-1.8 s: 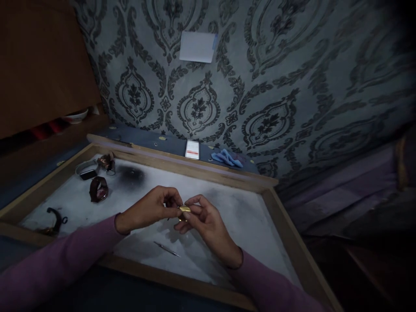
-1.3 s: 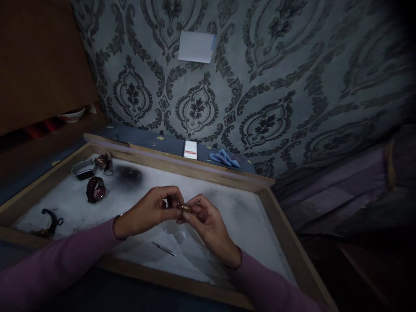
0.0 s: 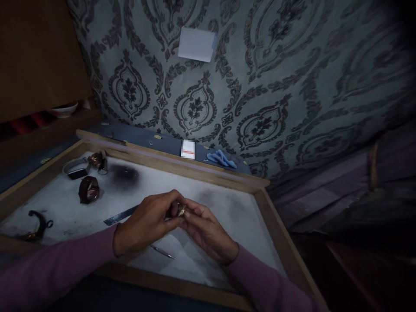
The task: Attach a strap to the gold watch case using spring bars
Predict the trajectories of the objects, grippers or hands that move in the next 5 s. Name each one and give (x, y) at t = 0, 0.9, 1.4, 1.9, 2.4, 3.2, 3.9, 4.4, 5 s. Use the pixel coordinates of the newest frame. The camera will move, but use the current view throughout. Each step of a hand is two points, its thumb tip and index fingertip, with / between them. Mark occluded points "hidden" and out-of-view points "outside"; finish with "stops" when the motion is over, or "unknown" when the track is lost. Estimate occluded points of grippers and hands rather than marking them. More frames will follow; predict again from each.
gold watch case: (181, 210) (176, 212) (147, 204) (122, 190) (124, 190) (127, 191) (130, 197) (154, 207) (156, 206)
dark flat watch strap: (122, 215) (122, 215) (118, 217) (114, 218) (118, 212) (132, 208) (144, 205) (166, 210) (164, 200)
left hand: (182, 217)/(182, 212) (182, 220)/(181, 214) (155, 214)/(153, 207) (128, 199)/(128, 189) (131, 200)/(129, 192) (133, 198)/(132, 192) (135, 205)/(134, 199) (156, 215)/(159, 210) (158, 213)/(164, 209)
right hand: (182, 212)/(171, 201) (179, 215)/(170, 204) (162, 245)/(160, 249) (133, 215)/(129, 208) (136, 211)/(129, 207) (138, 211)/(130, 210) (159, 205)/(155, 211) (169, 207)/(173, 216) (170, 206)/(176, 219)

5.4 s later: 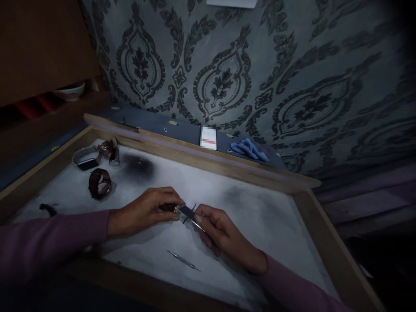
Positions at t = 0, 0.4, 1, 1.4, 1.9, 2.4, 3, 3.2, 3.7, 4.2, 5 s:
dark flat watch strap: (191, 217) (191, 217) (190, 213) (191, 210) (195, 211) (190, 222) (189, 225) (187, 225) (186, 223) (184, 220) (185, 219)
left hand: (182, 217)/(191, 211) (183, 216)/(192, 212) (180, 217)/(183, 214) (179, 213)/(182, 210) (179, 210)/(178, 212) (177, 215)/(178, 219) stops
right hand: (193, 215)/(199, 228) (192, 214)/(198, 227) (193, 213)/(199, 226) (195, 214)/(198, 226) (201, 216)/(200, 227) (201, 232)/(191, 233) (204, 233)/(188, 223) (201, 233)/(187, 223) (200, 232)/(188, 222) (201, 232)/(184, 215) (200, 232)/(181, 213)

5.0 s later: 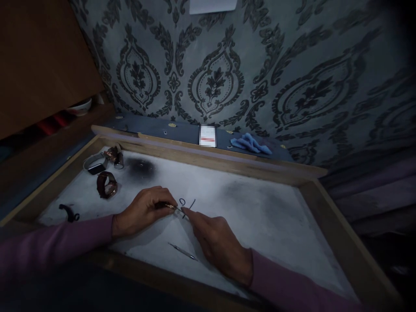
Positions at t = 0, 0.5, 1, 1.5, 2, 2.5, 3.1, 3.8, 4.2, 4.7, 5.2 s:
dark flat watch strap: (183, 213) (183, 213) (184, 211) (186, 208) (186, 208) (186, 209) (185, 209) (187, 207) (193, 206) (196, 212) (184, 205)
right hand: (198, 225)/(179, 208) (199, 226)/(179, 208) (197, 223)/(179, 205) (195, 219)/(179, 204) (192, 216)/(177, 202) (192, 217)/(176, 203) (192, 217)/(175, 203) (193, 215)/(178, 204) (201, 211)/(189, 203) (195, 217)/(191, 207) (183, 215)/(184, 223)

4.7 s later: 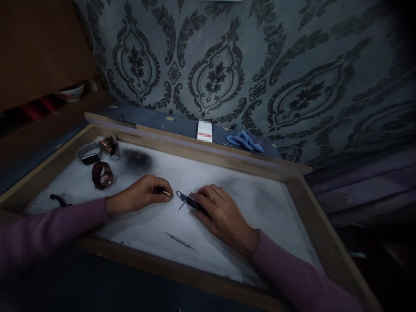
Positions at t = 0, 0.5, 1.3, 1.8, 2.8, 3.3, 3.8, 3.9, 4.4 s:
gold watch case: (166, 194) (165, 194) (169, 199) (175, 201) (180, 202) (185, 202) (187, 205) stops
dark flat watch strap: (193, 204) (181, 197) (182, 198) (183, 199) (188, 198) (193, 200) (195, 199) stops
left hand: (173, 199)/(173, 201) (171, 200)/(173, 201) (173, 207)/(175, 204) (178, 208)/(178, 203) (184, 205)/(182, 200) (191, 200)/(185, 196) (192, 204)/(191, 199) stops
right hand: (192, 208)/(189, 198) (180, 206)/(181, 214) (183, 204)/(185, 205) (183, 204)/(184, 202) (187, 203)/(190, 199) (190, 203)/(195, 198) (192, 205)/(196, 196) stops

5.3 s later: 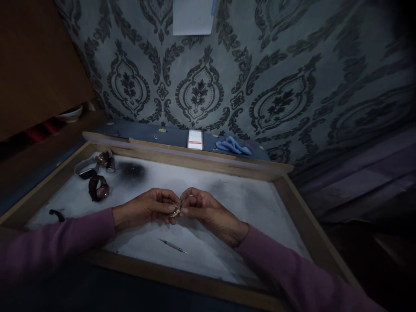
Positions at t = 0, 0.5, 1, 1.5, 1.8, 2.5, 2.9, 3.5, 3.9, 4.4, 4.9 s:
left hand: (179, 208)/(180, 206) (179, 208)/(180, 206) (179, 208)/(180, 205) (180, 209)/(178, 207) (180, 212)/(179, 209) (178, 224)/(187, 214) (177, 221)/(186, 215) (179, 216)/(185, 217) stops

